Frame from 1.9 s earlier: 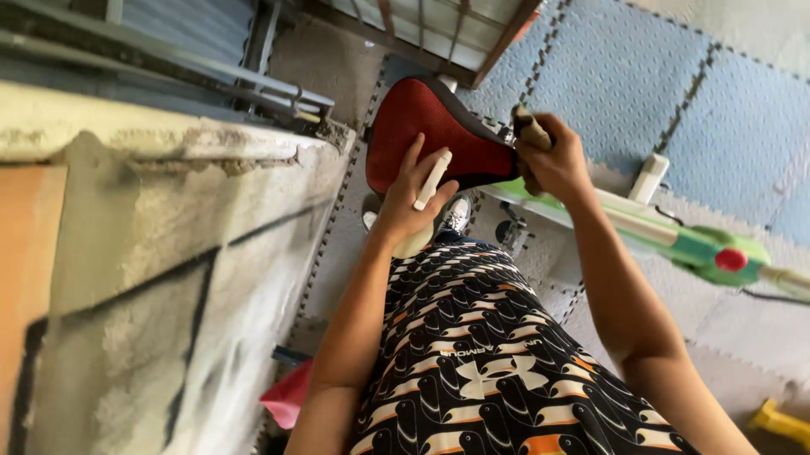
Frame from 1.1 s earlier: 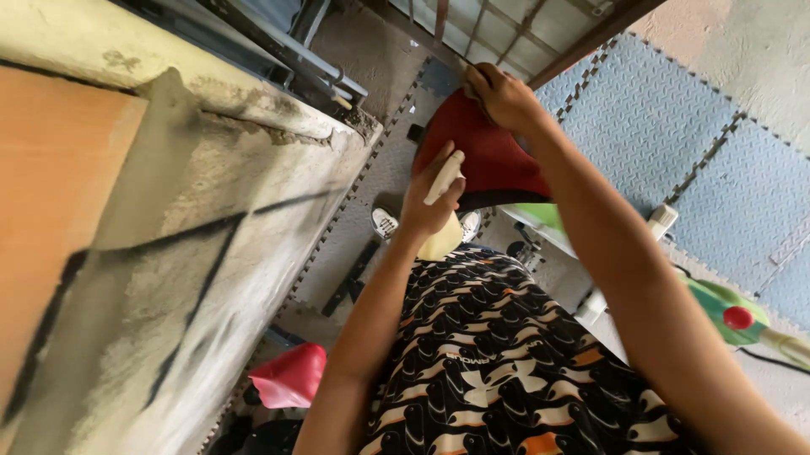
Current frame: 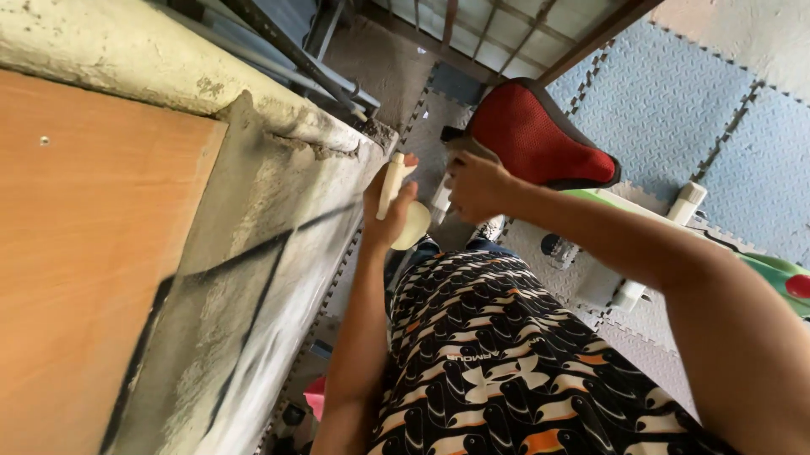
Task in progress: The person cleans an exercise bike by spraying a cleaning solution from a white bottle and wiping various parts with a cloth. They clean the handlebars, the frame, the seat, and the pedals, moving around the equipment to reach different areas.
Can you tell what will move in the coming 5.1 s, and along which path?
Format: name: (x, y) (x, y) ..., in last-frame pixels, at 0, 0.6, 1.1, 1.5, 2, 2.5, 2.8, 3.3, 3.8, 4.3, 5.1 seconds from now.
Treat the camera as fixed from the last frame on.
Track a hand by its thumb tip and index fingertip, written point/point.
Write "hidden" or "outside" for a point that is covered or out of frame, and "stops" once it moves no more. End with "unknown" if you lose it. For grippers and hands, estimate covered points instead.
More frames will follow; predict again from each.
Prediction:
white spray bottle: (402, 207) (421, 208) (476, 209) (483, 213) (487, 214) (496, 206) (487, 203) (510, 249) (527, 256) (522, 237) (515, 226)
gray-brown cleaning cloth: (468, 154) (470, 180) (534, 119) (572, 143) (552, 123) (590, 163) (596, 181) (517, 239) (541, 259) (572, 201) (545, 199)
left hand: (413, 186)/(410, 158) (432, 181)/(430, 154) (506, 183)/(503, 154) (516, 189)/(511, 161) (514, 186)/(510, 161) (518, 189)/(518, 163) (512, 194)/(520, 167) (539, 248)/(550, 224) (558, 255)/(554, 239) (540, 240)/(541, 227) (532, 228)/(534, 217)
right hand: (459, 204)/(465, 193) (483, 221)/(461, 204) (524, 156)/(531, 115) (563, 172)/(575, 131) (558, 150)/(564, 109) (567, 189)/(585, 167) (564, 190)/(618, 182) (505, 254)/(524, 230) (541, 262)/(551, 254) (550, 212)/(568, 195) (527, 208)/(549, 192)

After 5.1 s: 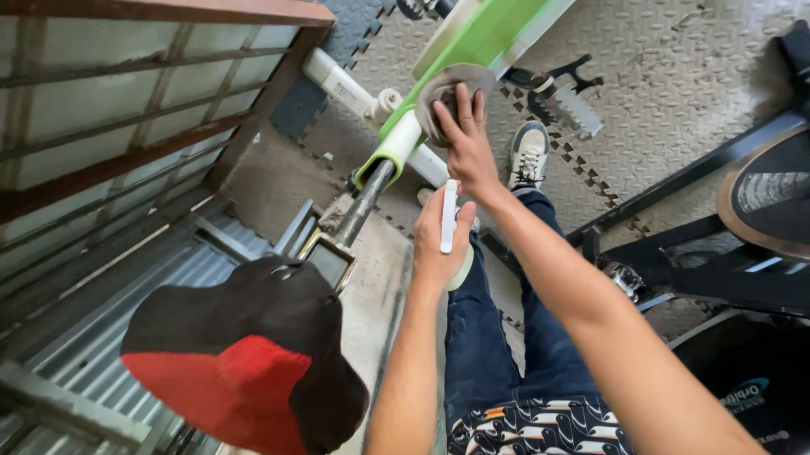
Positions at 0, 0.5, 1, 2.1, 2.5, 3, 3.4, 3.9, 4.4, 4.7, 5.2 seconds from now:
white spray bottle: (453, 238) (456, 226) (476, 215) (555, 154) (553, 152) (561, 150) (548, 153) (560, 166) (556, 178) (548, 182) (551, 171)
gray-brown cleaning cloth: (453, 99) (484, 53) (587, 80) (570, 87) (567, 88) (570, 87) (564, 91) (605, 127) (659, 151) (691, 116) (787, 63)
metal bike pedal with black toe clip: (570, 104) (570, 104) (580, 90) (549, 99) (545, 99) (547, 98) (562, 83) (581, 97) (570, 129) (562, 143) (581, 120)
left hand: (470, 206)/(456, 185) (473, 192)/(459, 173) (494, 185)/(481, 163) (571, 145)/(560, 81) (575, 144)/(562, 82) (581, 143)/(564, 79) (570, 141)/(554, 85) (569, 118)/(535, 101) (541, 136)/(521, 127) (540, 139)/(527, 119) (548, 130)/(531, 107)
right hand: (458, 132)/(439, 93) (468, 98)/(481, 46) (562, 120)/(573, 86) (558, 96)/(566, 82) (557, 92)/(565, 82) (560, 90)/(564, 78) (558, 103)/(569, 79) (611, 160)/(604, 135) (664, 157)/(661, 138) (681, 132)/(711, 107) (769, 84)/outside

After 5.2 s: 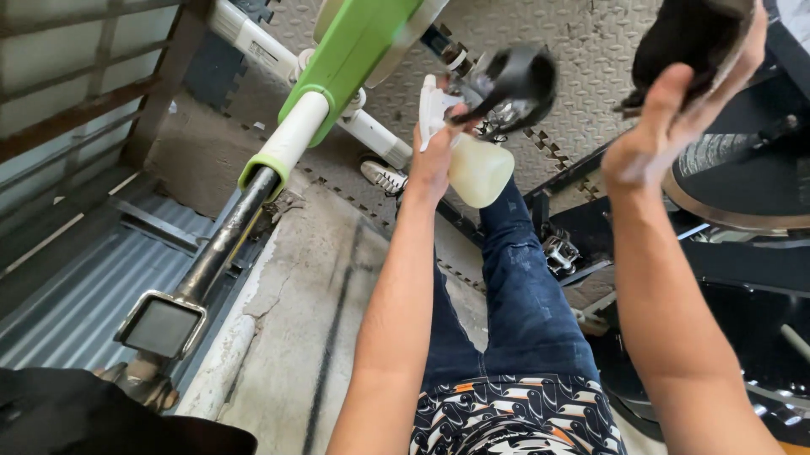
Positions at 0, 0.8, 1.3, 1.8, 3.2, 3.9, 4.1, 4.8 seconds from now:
white spray bottle: (467, 154) (481, 152) (485, 149) (481, 160) (455, 159) (462, 207) (446, 200) (449, 195)
gray-brown cleaning cloth: (690, 48) (505, 89) (498, 95) (456, 77) (554, 54) (430, 104) (449, 135) (470, 168)
metal bike pedal with black toe clip: (504, 91) (508, 67) (500, 62) (484, 62) (491, 89) (482, 91) (479, 91) (476, 96)
left hand: (459, 110)/(445, 79) (463, 97)/(471, 83) (474, 94)/(482, 93) (445, 107)/(465, 88) (461, 120)/(433, 89) (457, 163)/(442, 136) (430, 155)/(424, 133) (435, 147)/(433, 132)
right hand: (669, 74)/(749, 19) (505, 125)/(486, 93) (503, 115)/(493, 91) (465, 123)/(440, 92) (531, 84)/(569, 17) (426, 121)/(437, 92) (452, 165)/(449, 119) (481, 189)/(460, 157)

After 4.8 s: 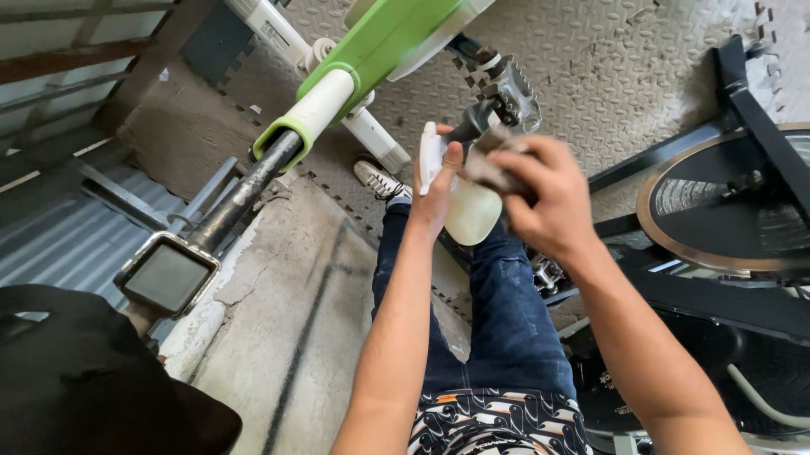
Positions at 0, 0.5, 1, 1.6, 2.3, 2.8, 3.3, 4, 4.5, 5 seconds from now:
white spray bottle: (461, 196) (456, 208) (450, 210) (453, 192) (443, 193) (441, 190) (468, 152) (480, 121) (494, 101) (518, 49)
gray-brown cleaning cloth: (499, 164) (428, 113) (442, 113) (504, 158) (466, 147) (503, 188) (533, 81) outside outside outside
metal bike pedal with black toe clip: (509, 99) (508, 98) (512, 96) (505, 96) (511, 93) (516, 82) (503, 73) (521, 77) stops
left hand: (455, 146)/(452, 132) (448, 153)/(432, 123) (443, 152)/(442, 128) (450, 146)/(447, 129) (439, 145)/(442, 124) (439, 138)/(428, 123) (486, 100)/(466, 73) (500, 68)/(482, 45) (520, 44)/(498, 11) outside
right hand: (505, 187)/(492, 152) (431, 140)/(436, 101) (436, 142)/(454, 99) (496, 173)/(503, 135) (471, 172)/(475, 129) (498, 188)/(495, 152) (522, 80)/(527, 65) (503, 3)/outside outside outside

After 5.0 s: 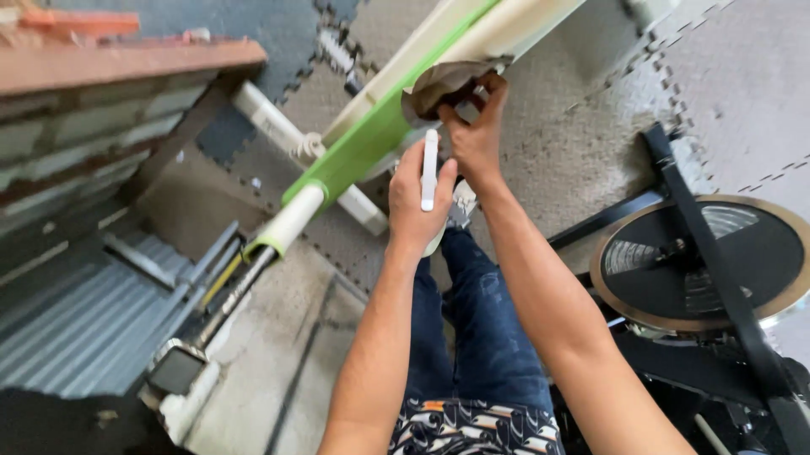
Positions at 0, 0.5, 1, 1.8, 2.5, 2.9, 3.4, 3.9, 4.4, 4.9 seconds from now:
white spray bottle: (429, 196) (399, 152) (406, 153) (436, 178) (429, 172) (442, 158) (458, 151) (458, 137) (477, 141) (482, 132)
gray-brown cleaning cloth: (447, 88) (507, 42) (589, 5) (455, 96) (411, 131) (442, 102) (467, 68) (391, 115) (491, 44) (469, 75)
left hand: (450, 161)/(432, 137) (428, 122)/(411, 87) (433, 126)/(419, 93) (467, 153)/(454, 125) (445, 162)/(444, 133) (459, 154)/(455, 137) (472, 151)/(466, 134) (473, 141)/(463, 123) (496, 137)/(489, 110) (503, 131)/(496, 102)
right hand: (446, 107)/(484, 69) (480, 54)/(546, 43) (566, 12)/outside (428, 122)/(468, 89) (416, 128)/(408, 123) (440, 102)/(422, 104) (479, 66)/(466, 60) (390, 116)/(395, 88) (470, 71)/(508, 39) (449, 93)/(475, 67)

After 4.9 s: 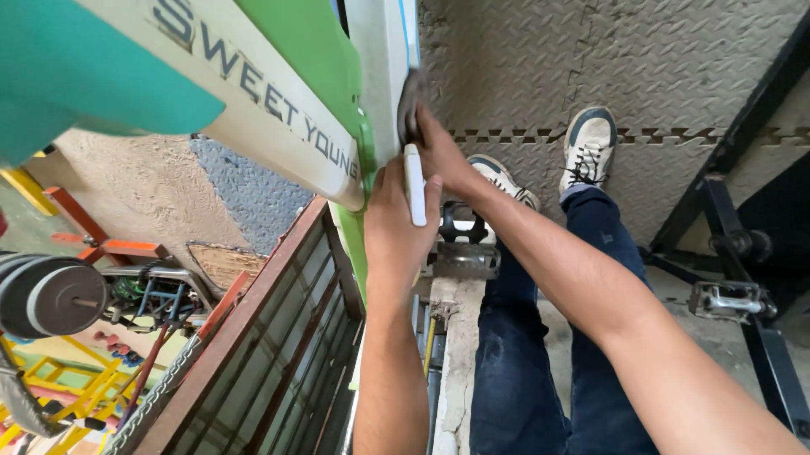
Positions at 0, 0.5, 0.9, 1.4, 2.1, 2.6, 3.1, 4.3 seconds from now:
white spray bottle: (415, 198) (402, 215) (389, 233) (414, 183) (422, 11) outside outside (447, 34)
gray-brown cleaning cloth: (411, 107) (403, 63) (389, 45) outside outside outside outside outside
left hand: (435, 178)/(409, 155) (422, 191)/(395, 172) (411, 190)/(383, 165) (419, 126)/(393, 109) outside outside outside outside
right hand: (408, 142)/(411, 94) (412, 106)/(412, 56) (376, 107)/(368, 46) outside outside outside outside outside

